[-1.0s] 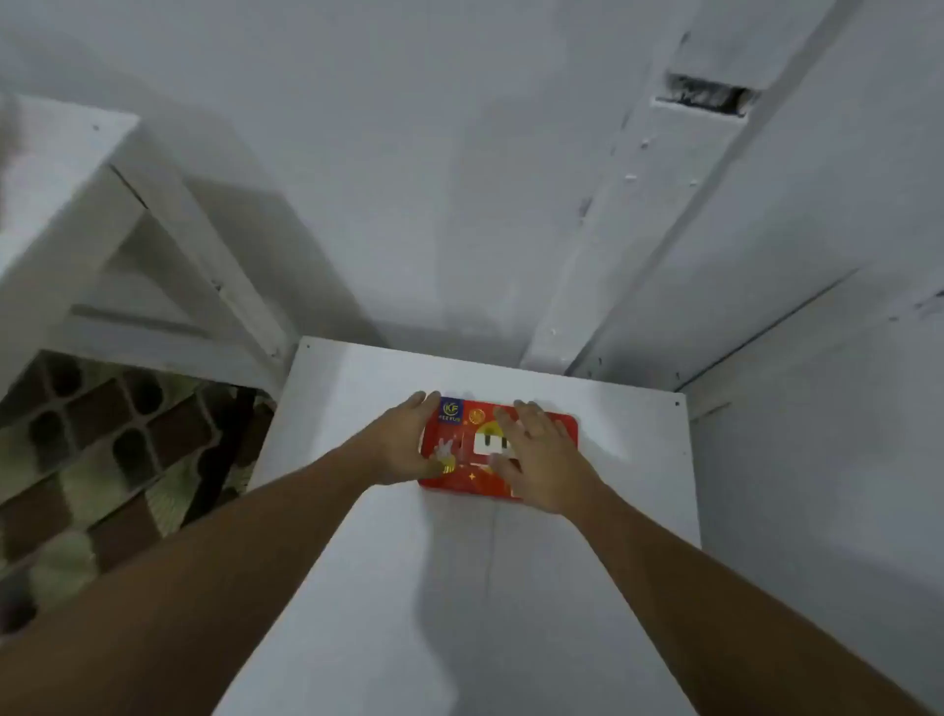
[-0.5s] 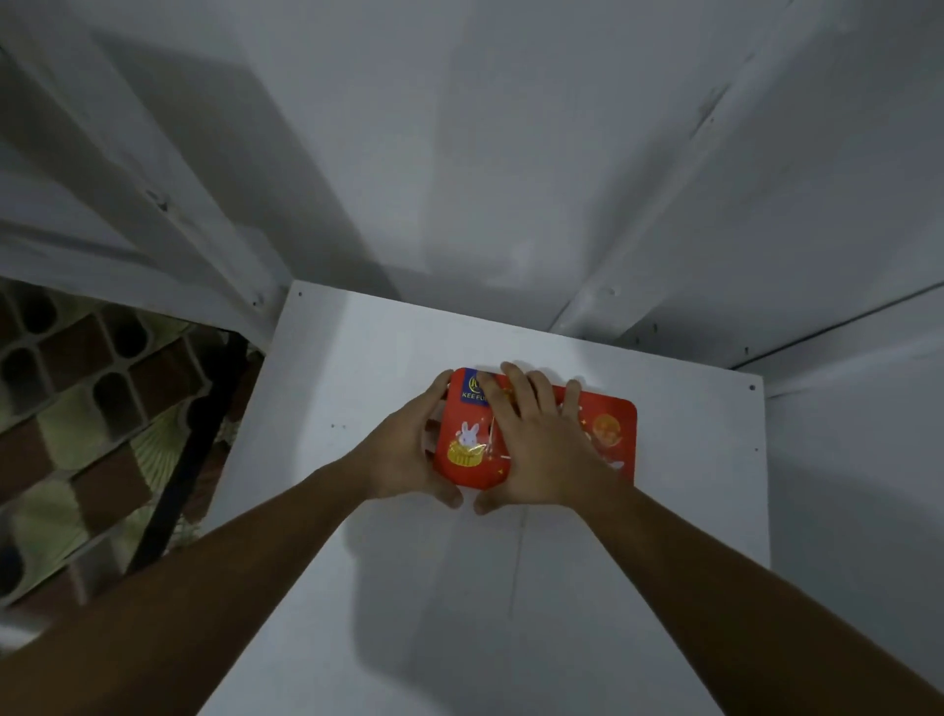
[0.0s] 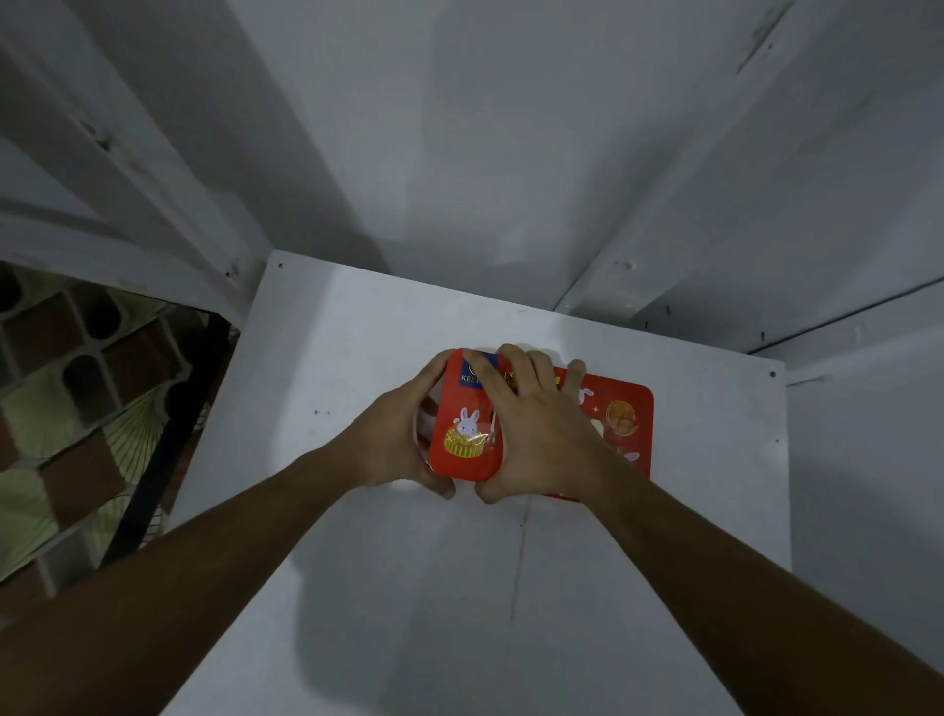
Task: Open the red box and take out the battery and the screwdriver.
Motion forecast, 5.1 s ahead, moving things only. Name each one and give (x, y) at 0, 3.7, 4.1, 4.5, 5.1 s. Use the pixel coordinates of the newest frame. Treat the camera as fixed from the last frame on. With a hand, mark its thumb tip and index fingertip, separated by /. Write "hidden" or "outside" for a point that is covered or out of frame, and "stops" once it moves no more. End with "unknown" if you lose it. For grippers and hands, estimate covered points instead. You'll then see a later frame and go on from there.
left hand: (460, 479)/(464, 391) (448, 472)/(460, 379) (452, 474)/(460, 374) (461, 435)/(463, 392) (470, 453)/(473, 389)
right hand: (465, 479)/(467, 350) (454, 422)/(467, 351) (471, 406)/(473, 347) (461, 480)/(464, 341) (471, 480)/(460, 333)

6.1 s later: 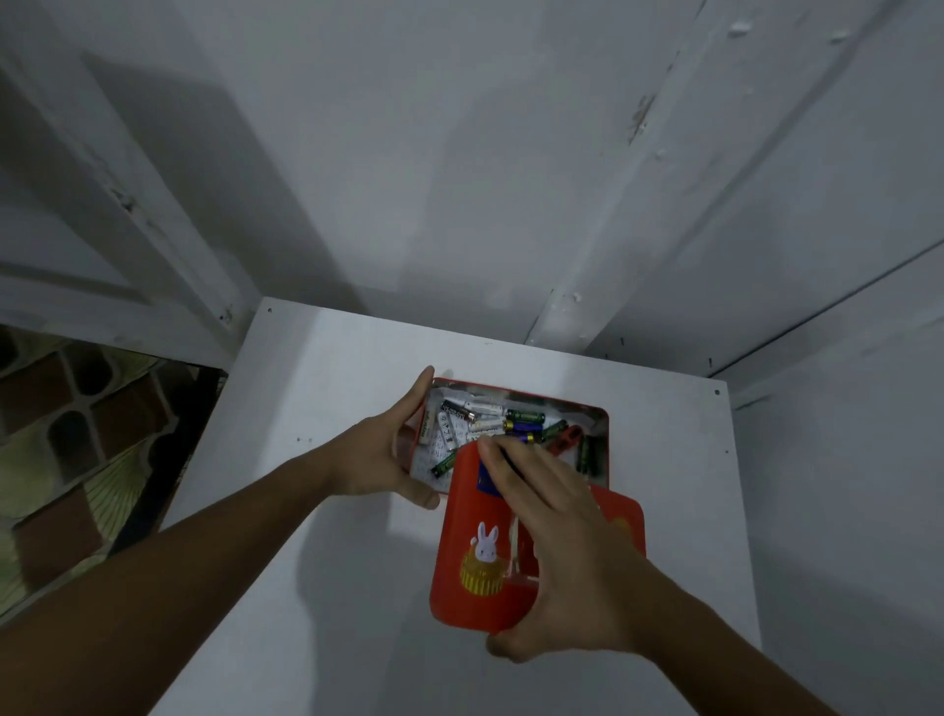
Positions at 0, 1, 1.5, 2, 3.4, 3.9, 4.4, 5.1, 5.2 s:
red tin lid with rabbit pictures: (535, 549) (503, 630) stops
handful of mostly white and green batteries: (469, 430) (469, 430) (469, 430) (482, 438) (485, 446) (485, 446) (485, 450) (483, 442) (483, 438)
handful of blue, red and green batteries: (525, 430) (525, 430) (525, 430) (514, 450) (516, 459) (515, 457) (521, 461) (536, 447) (538, 446)
left hand: (449, 497)/(433, 365) (439, 493)/(431, 384) (446, 491)/(430, 389) (492, 481)/(483, 391) (488, 482)/(485, 429) (492, 477)/(485, 449) (493, 465)/(497, 448) (482, 443)/(494, 432) (479, 440)/(490, 418)
right hand: (474, 645)/(485, 444) (421, 713)/(417, 555) (498, 520)/(492, 466) (506, 470)/(511, 400) (507, 481)/(512, 437) (509, 476)/(510, 431) (514, 479)/(514, 443) (528, 451)/(524, 429) (530, 447)/(525, 427)

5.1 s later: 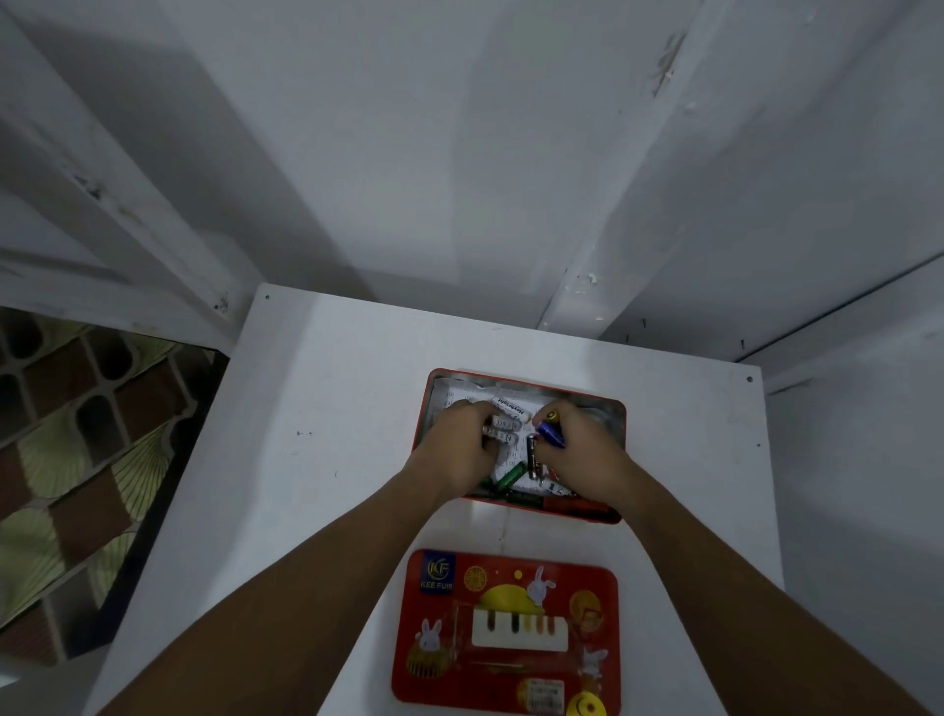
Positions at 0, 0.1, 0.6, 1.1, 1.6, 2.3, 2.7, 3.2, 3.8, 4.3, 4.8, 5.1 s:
handful of mostly white and green batteries: (491, 434) (492, 430) (494, 439) (496, 445) (498, 446) (490, 434) (490, 430) (498, 440) (500, 453) (499, 455) (498, 448) (495, 441)
handful of blue, red and green batteries: (547, 440) (549, 439) (546, 443) (539, 449) (535, 448) (554, 441) (557, 440) (553, 459) (549, 459) (545, 466) (540, 465) (532, 465)
left hand: (488, 437)/(501, 424) (485, 433)/(498, 409) (484, 480)/(512, 416) (498, 463)/(506, 424) (501, 458)/(510, 430) (477, 437)/(495, 410) (487, 445)/(506, 413) (518, 483)/(515, 429) (500, 484)/(511, 441) (499, 480)/(510, 447) (499, 476)/(509, 436) (501, 457)/(506, 428)
right hand: (537, 445)/(533, 422) (540, 441)/(535, 419) (539, 445)/(526, 425) (529, 462)/(524, 429) (524, 470)/(524, 439) (533, 445)/(535, 429) (534, 444)/(532, 426) (556, 478)/(544, 460) (543, 470)/(527, 465) (532, 480)/(513, 466) (531, 484)/(517, 457) (522, 483)/(514, 456)

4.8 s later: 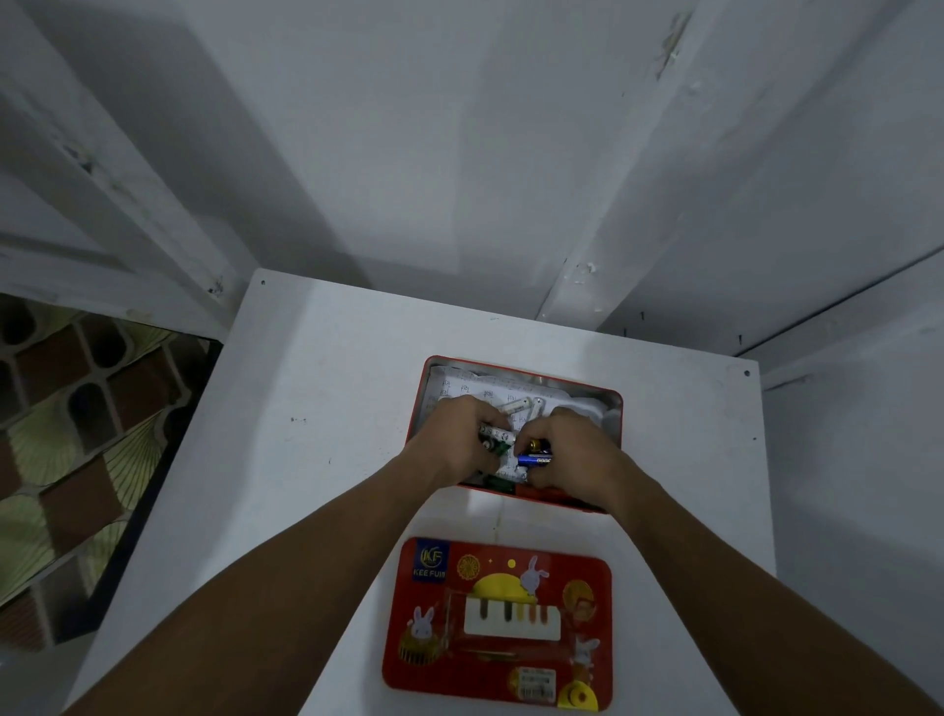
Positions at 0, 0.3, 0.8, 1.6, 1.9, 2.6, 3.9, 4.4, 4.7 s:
handful of mostly white and green batteries: (494, 438) (491, 431) (492, 434) (486, 414) (503, 393) hidden hidden hidden hidden
handful of blue, red and green batteries: (535, 455) (528, 455) (531, 451) (555, 431) (578, 426) (674, 113) hidden hidden hidden
left hand: (494, 465)/(505, 426) (496, 447)/(502, 418) (494, 451)/(505, 429) (492, 437)/(506, 415) (513, 412)/(524, 387) (366, 208)/(397, 98) unknown
right hand: (526, 474)/(513, 448) (517, 473)/(510, 446) (519, 476)/(516, 450) (536, 453)/(524, 437) (549, 431)/(544, 414) (545, 199)/(511, 127) unknown

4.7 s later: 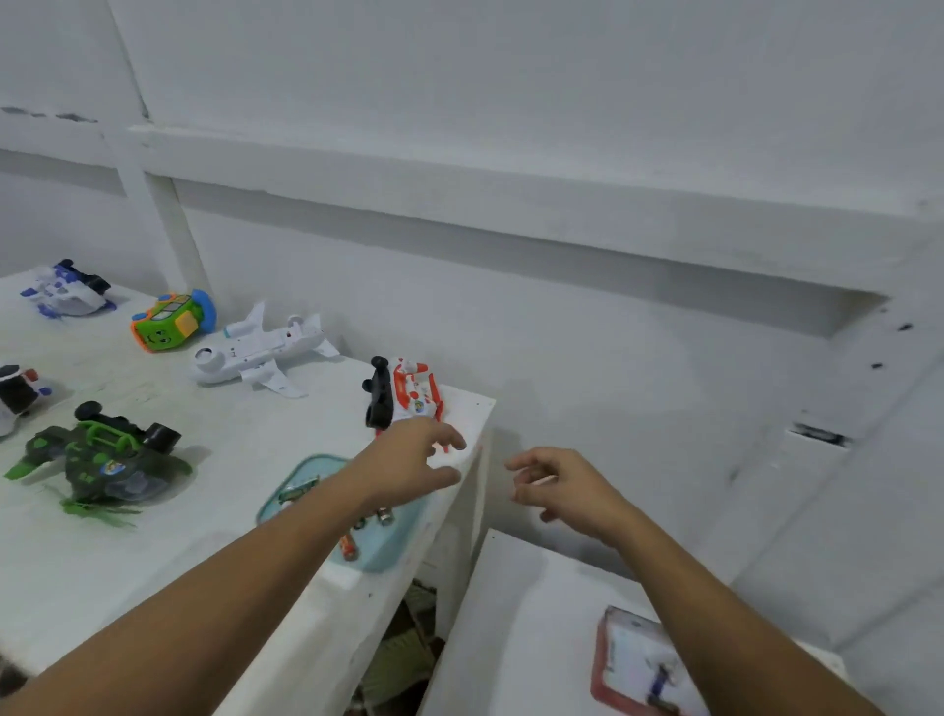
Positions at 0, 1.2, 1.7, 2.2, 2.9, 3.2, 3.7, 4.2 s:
left hand: (460, 469)/(465, 441) (667, 678)/(655, 652) (659, 671)/(655, 661) (639, 664)/(636, 659) (643, 660)/(642, 654) (645, 657)/(644, 655) (638, 662)/(638, 654) (646, 664)/(640, 651)
right hand: (512, 492)/(505, 472) (686, 684)/(669, 645) (689, 688)/(674, 677) (672, 697)/(663, 689) (681, 678)/(665, 661) (677, 675)/(662, 661) (675, 670)/(660, 654) (672, 681)/(649, 650)

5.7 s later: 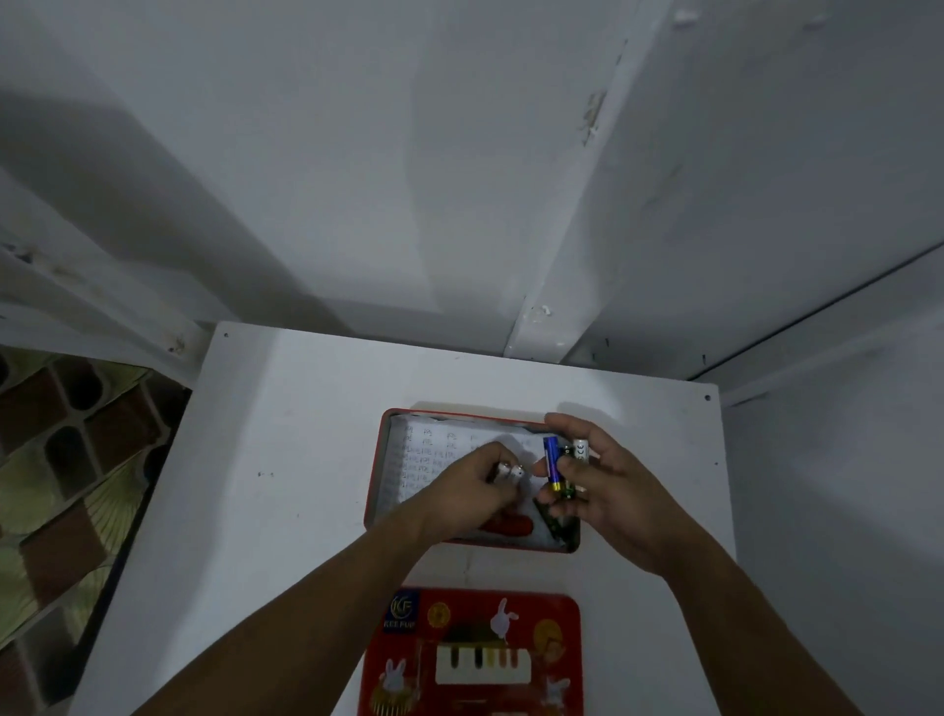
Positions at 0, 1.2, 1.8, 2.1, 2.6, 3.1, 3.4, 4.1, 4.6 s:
small bunch of white and green batteries: (507, 472) (508, 469) (402, 461) (402, 463) (401, 461) (358, 418) outside hidden hidden
small bunch of blue, green and white batteries: (562, 461) (595, 476) (487, 469) (469, 478) (487, 470) (480, 382) hidden hidden hidden
red-handled screwdriver: (501, 523) (501, 523) (487, 507) (476, 499) (502, 507) (480, 457) hidden hidden hidden
left hand: (516, 476)/(528, 475) (511, 475)/(503, 469) (412, 467)/(422, 459) (410, 468)/(420, 456) (408, 467)/(418, 456) (362, 420)/(389, 409) unknown
right hand: (559, 461)/(539, 428) (565, 488)/(572, 463) (468, 484)/(465, 469) (455, 501)/(442, 483) (476, 490)/(460, 471) (447, 413)/(444, 379) unknown

